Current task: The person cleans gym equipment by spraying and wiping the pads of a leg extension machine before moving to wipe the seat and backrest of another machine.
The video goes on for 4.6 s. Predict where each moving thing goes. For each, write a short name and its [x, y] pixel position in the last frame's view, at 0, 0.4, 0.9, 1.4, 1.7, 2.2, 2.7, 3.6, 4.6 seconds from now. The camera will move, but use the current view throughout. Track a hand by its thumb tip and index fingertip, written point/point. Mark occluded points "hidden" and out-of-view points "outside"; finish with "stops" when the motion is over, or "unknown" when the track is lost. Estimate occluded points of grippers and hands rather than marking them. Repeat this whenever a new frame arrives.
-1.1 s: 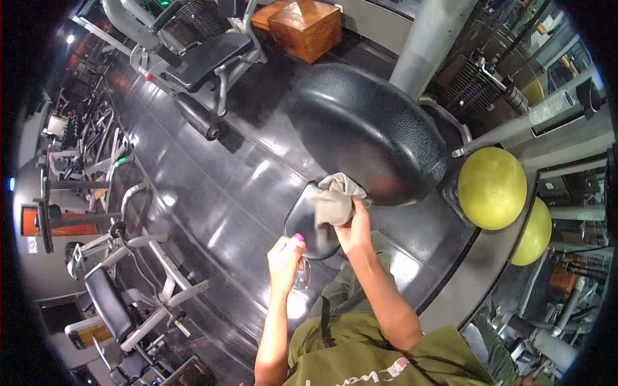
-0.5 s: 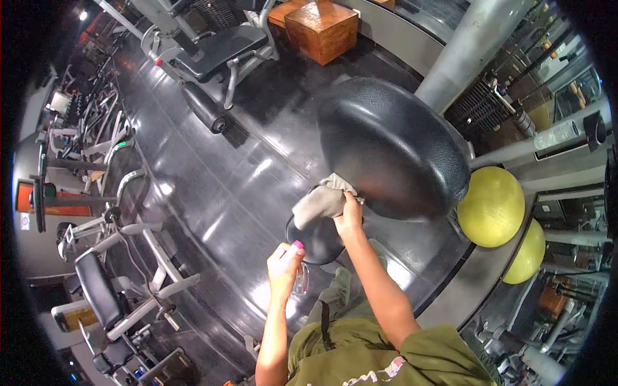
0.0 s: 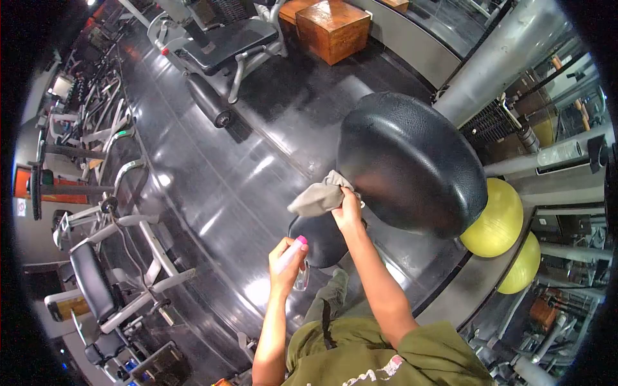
grey cleaning cloth: [322, 196] [314, 186] [319, 189] [321, 194] [336, 202] [347, 208] [357, 217] [373, 233] [388, 235]
clear spray bottle with pink top: [300, 264] [295, 263] [290, 267] [292, 267] [292, 268] [301, 277] [304, 283] [331, 289] [357, 291]
left hand: [305, 243]/[302, 251] [301, 242]/[298, 249] [295, 248]/[292, 254] [296, 250]/[294, 256] [299, 251]/[296, 256] [309, 258]/[305, 265] [310, 263]/[307, 270] [340, 271]/[335, 276] [368, 275]/[362, 279]
right hand: [341, 183]/[338, 180] [332, 175]/[328, 170] [338, 180]/[336, 179] [338, 183]/[335, 183] [349, 196]/[350, 193] [360, 202]/[357, 200] [369, 213]/[366, 209] [381, 224]/[379, 222] [407, 221]/[405, 219]

